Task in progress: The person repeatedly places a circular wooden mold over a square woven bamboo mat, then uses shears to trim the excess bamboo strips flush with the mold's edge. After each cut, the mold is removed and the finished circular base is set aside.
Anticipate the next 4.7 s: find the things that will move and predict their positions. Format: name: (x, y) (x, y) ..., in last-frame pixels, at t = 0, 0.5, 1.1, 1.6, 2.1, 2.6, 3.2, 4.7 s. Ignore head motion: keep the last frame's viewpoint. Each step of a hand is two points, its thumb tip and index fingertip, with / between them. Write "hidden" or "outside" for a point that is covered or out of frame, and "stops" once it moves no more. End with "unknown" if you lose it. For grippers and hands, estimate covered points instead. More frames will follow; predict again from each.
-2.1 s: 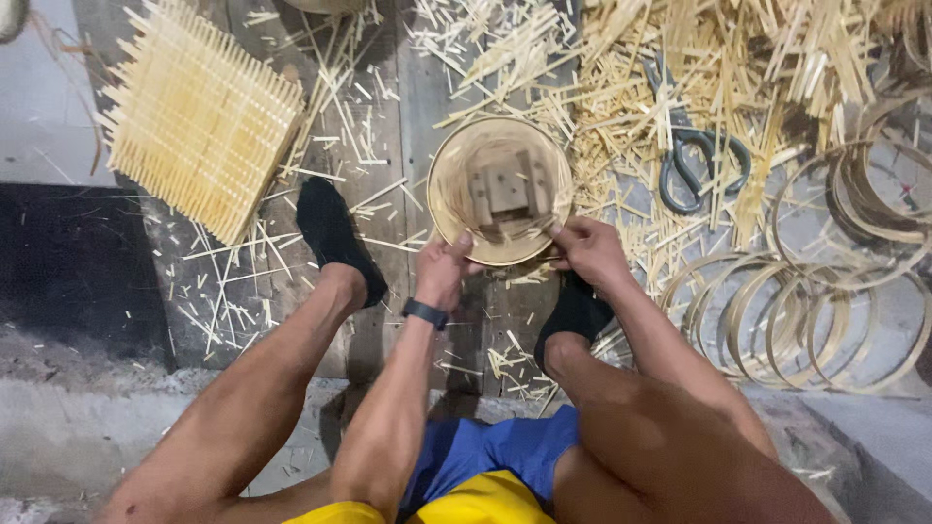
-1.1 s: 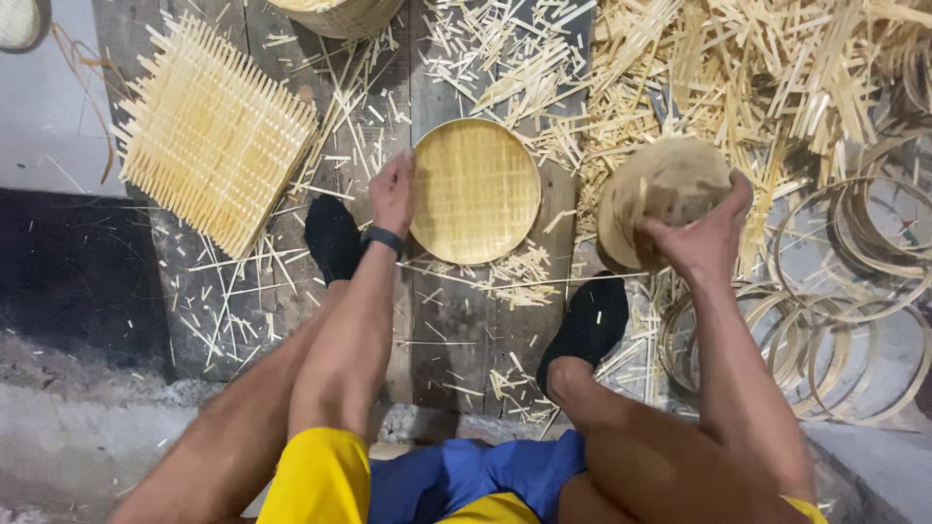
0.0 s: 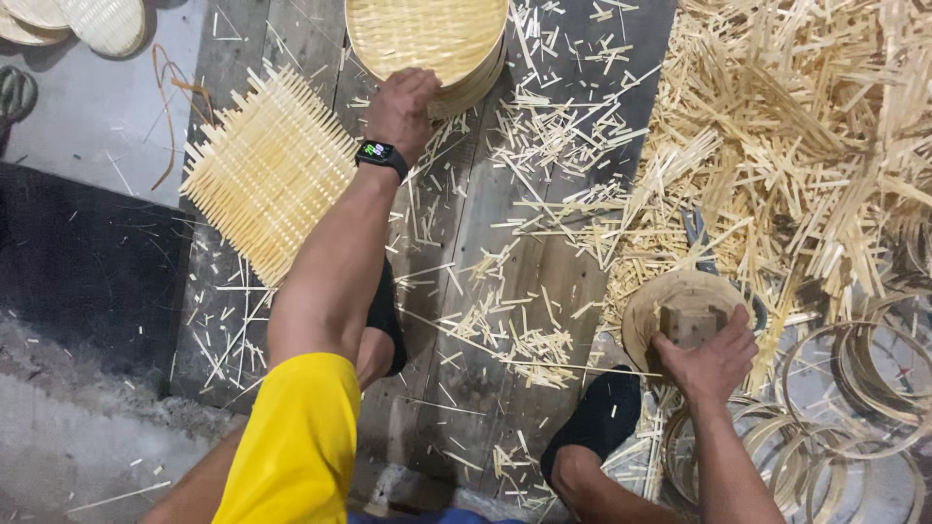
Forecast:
round wooden mold with block handle: (687, 323) (684, 310) (543, 278) (543, 278) hidden hidden hidden hidden
round woven bamboo tray: (425, 26) (433, 63) stops
square woven bamboo mat: (272, 170) (272, 170) (272, 170) (171, 134) (551, 289) (538, 282) (556, 278) (556, 278)
thin bamboo hoop: (859, 390) (859, 390) (859, 390) (859, 390) (859, 390) (859, 390) (921, 397) (574, 297)
left hand: (415, 100)/(435, 79) (516, 219)/(513, 187) (382, 224)/(366, 198) (181, 188)/(164, 160) (504, 372)/(533, 352) (467, 278)/(465, 262) (399, 252)/(384, 238) (455, 249)/(460, 295)
right hand: (657, 338)/(743, 307) (686, 325)/(710, 287) (606, 319)/(593, 320) (621, 335)/(605, 338) (615, 311)/(617, 300) (594, 309)/(617, 294) (832, 406)/(832, 399) (728, 293)/(695, 323)

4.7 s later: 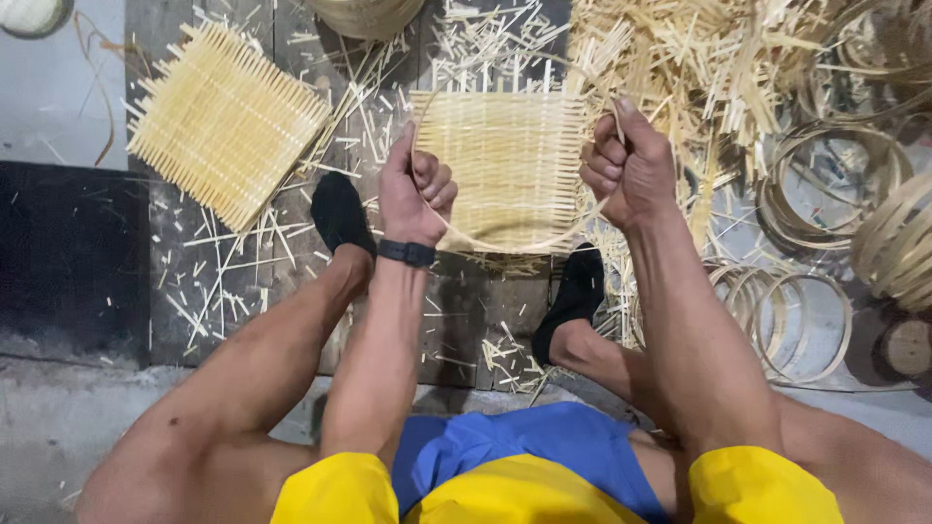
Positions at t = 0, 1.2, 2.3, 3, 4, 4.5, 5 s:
square woven bamboo mat: (499, 170) (499, 170) (499, 170) (490, 161) (481, 192) (487, 194) (486, 201)
thin bamboo hoop: (513, 151) (489, 166) (493, 175) (487, 188) (486, 194) (490, 194) (488, 203)
left hand: (399, 120)/(411, 164) (422, 162)/(413, 150) (428, 176)/(421, 167) (495, 132)/(492, 114) (485, 130)/(489, 133) (487, 113)/(474, 132) (488, 119)/(468, 128)
right hand: (629, 97)/(611, 134) (552, 160)/(561, 143) (552, 168)/(560, 163) (460, 262)/(452, 180) (482, 159)/(480, 151) (515, 129)/(515, 135) (513, 127)/(520, 153)

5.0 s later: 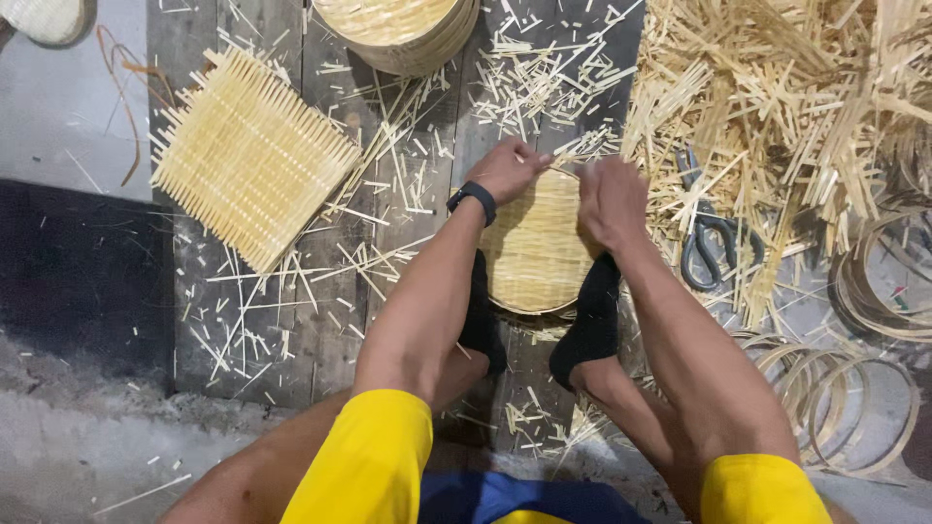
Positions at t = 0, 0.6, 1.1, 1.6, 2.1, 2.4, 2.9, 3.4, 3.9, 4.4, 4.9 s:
round wooden mold with block handle: hidden hidden hidden (590, 222) (545, 236) (542, 231) (552, 243) (569, 234) (565, 238) (567, 247) (569, 248)
square woven bamboo mat: (539, 240) (532, 239) (537, 224) (579, 228) (540, 236) (542, 234) (547, 243) (565, 233) (564, 238) (567, 247) (565, 248)
thin bamboo hoop: (540, 242) (532, 241) (537, 228) (581, 231) (544, 239) (541, 235) (547, 246) (566, 232) (563, 238) (566, 247) (566, 248)
large metal shears: (705, 218) (705, 218) (705, 218) (705, 218) (699, 259) (707, 294) (685, 258) (703, 282) (644, 240) (655, 234) (651, 228)
left hand: (555, 154)/(529, 158) (481, 186)/(474, 197) (483, 196)/(480, 202) (563, 285)/(574, 282) (569, 268)/(528, 200) (545, 284)/(547, 213) (566, 283)/(545, 204) (582, 281)/(570, 198) (563, 279)/(582, 203) (549, 290)/(595, 223) (574, 282)/(552, 207)
right hand: (581, 163)/(585, 188) (491, 166)/(525, 171) (609, 154)/(627, 134) (720, 290)/(741, 272) (700, 288)/(706, 273) (685, 329)/(687, 324) (630, 289)/(635, 279) (674, 292)/(695, 305) (654, 261)/(682, 259) (668, 246)/(688, 241) (669, 246)/(691, 233)

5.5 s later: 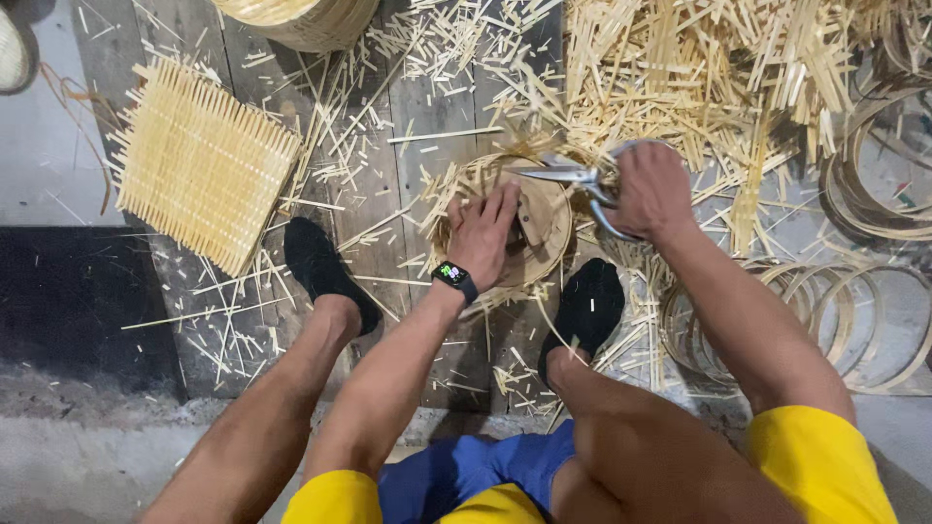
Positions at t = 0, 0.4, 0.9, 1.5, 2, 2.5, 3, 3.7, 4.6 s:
large metal shears: (590, 176) (608, 179) (623, 190) (597, 188) (583, 191) (574, 181) (579, 175) (589, 182) (636, 148)
left hand: (492, 236)/(512, 179) (529, 259)/(455, 193) (528, 239)/(451, 189) (518, 265)/(483, 178) (515, 267)/(488, 179) (493, 275)/(520, 190) (514, 265)/(504, 181) (540, 253)/(512, 185) (512, 247)/(510, 212)
right hand: (601, 192)/(626, 168) (612, 203)/(654, 186) (626, 221)/(662, 187) (606, 206)/(634, 186) (589, 211)/(615, 189) (584, 193)/(619, 168) (596, 197)/(618, 175) (601, 194)/(635, 177) (631, 173)/(661, 165)

